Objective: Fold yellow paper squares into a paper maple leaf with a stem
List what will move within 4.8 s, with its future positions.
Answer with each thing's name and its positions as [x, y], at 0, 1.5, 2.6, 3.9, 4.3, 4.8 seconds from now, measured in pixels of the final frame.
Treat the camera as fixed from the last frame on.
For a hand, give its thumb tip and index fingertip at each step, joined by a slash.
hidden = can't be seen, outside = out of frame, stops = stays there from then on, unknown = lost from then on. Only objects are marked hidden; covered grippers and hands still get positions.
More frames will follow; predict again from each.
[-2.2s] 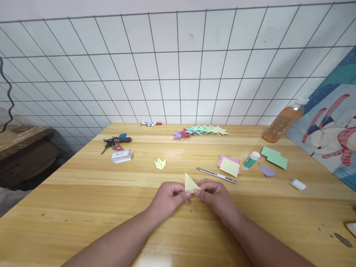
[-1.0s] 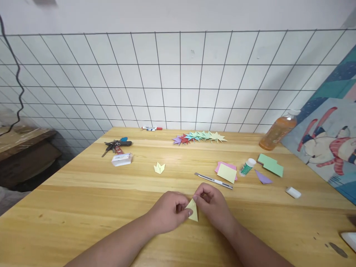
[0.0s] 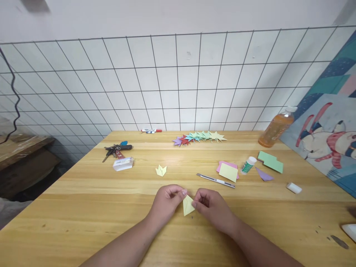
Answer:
folded yellow paper: [189, 205] [191, 194] [194, 195] stops
left hand: [188, 190]/[189, 196] [190, 196]/[186, 205] [188, 198]/[195, 194] [186, 201]/[190, 182] [183, 200]/[189, 178] [186, 195]/[186, 180]
right hand: [194, 202]/[197, 208] [196, 200]/[193, 191] [197, 197]/[199, 195] [196, 196]/[195, 191] [195, 197]/[194, 190] [196, 198]/[194, 187]

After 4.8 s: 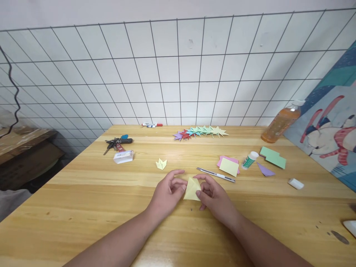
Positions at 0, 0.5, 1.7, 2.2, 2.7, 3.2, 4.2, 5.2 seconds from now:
folded yellow paper: [192, 190] [191, 194] [194, 197] [194, 197] [192, 192] [192, 192] [195, 200] [193, 201]
left hand: [186, 188]/[185, 174] [184, 194]/[190, 177] [189, 185]/[192, 185] [194, 192]/[193, 195] [193, 189]/[190, 192] [193, 189]/[191, 194] [195, 193]/[193, 200] [193, 191]/[192, 199]
right hand: [195, 191]/[193, 181] [194, 197]/[191, 186] [196, 189]/[193, 192] [198, 190]/[193, 187] [196, 189]/[191, 187] [196, 191]/[192, 193] [196, 192]/[192, 195] [197, 194]/[192, 198]

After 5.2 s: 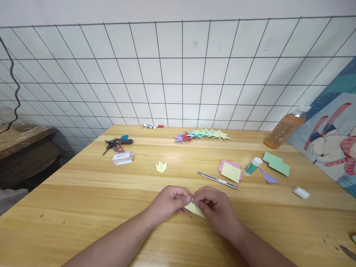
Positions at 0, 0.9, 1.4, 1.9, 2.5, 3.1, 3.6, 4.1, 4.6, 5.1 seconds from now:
folded yellow paper: [194, 208] [195, 206] [194, 205] [192, 199] [194, 191] stops
left hand: [194, 198]/[192, 205] [193, 199]/[191, 206] [192, 199]/[192, 203] [192, 195]/[190, 201] [192, 192]/[190, 197] [192, 194]/[191, 201] [194, 197]/[192, 203] [196, 198]/[193, 205] [193, 196]/[192, 205] [191, 197]/[190, 208]
right hand: [198, 201]/[193, 204] [195, 196]/[197, 203] [196, 196]/[196, 201] [199, 196]/[198, 195] [198, 202]/[190, 198] [201, 198]/[195, 203] [195, 195]/[198, 197] [196, 194]/[199, 190] [191, 197]/[195, 203] [193, 197]/[198, 203]

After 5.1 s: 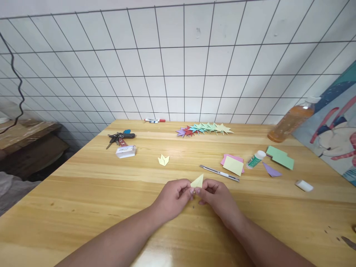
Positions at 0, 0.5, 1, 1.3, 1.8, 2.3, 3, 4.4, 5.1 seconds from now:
folded yellow paper: [197, 182] [200, 189] [198, 191] [197, 191] [197, 199] [194, 184] [195, 188] [190, 184] [191, 185]
left hand: [193, 189]/[192, 199] [193, 190]/[194, 199] [192, 189]/[192, 198] [195, 192]/[194, 204] [194, 198]/[192, 207] [193, 186]/[191, 194] [192, 190]/[191, 198] [195, 186]/[193, 185] [200, 195]/[199, 186]
right hand: [195, 189]/[199, 194] [195, 191]/[200, 197] [197, 187]/[204, 193] [199, 184]/[204, 192] [200, 189]/[202, 197] [198, 191]/[198, 193] [194, 198]/[195, 186] [204, 191]/[198, 190] [202, 190]/[196, 185]

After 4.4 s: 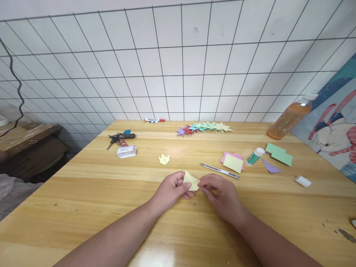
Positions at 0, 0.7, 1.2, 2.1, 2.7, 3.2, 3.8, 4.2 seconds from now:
left hand: [195, 183]/[193, 183] [201, 192]/[200, 183] [201, 192]/[199, 185] [199, 189]/[197, 181] [199, 187]/[197, 180] [200, 188]/[197, 178] [201, 193]/[197, 175] [194, 182]/[195, 171]
right hand: [204, 188]/[198, 187] [202, 188]/[197, 182] [199, 187]/[197, 185] [197, 188]/[194, 179] [198, 186]/[195, 178] [199, 187]/[194, 186] [200, 186]/[196, 190] [199, 191]/[191, 188]

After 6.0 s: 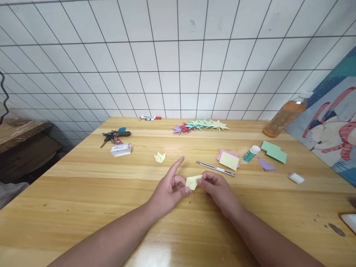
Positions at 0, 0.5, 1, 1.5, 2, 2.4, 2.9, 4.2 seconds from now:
folded yellow paper: [192, 182] [192, 184] [194, 171] [191, 184] [197, 197] [194, 188] [187, 189] [188, 193]
left hand: [191, 187]/[181, 158] [190, 187]/[181, 158] [182, 173]/[182, 161] [189, 183]/[187, 191] [194, 195]/[192, 202] [189, 187]/[190, 192] [190, 180]/[188, 182] [190, 183]/[190, 178]
right hand: [197, 179]/[202, 186] [199, 177]/[200, 187] [200, 176]/[199, 184] [195, 188]/[194, 179] [194, 186]/[190, 185] [197, 182]/[192, 176] [203, 187]/[191, 185] [194, 187]/[193, 185]

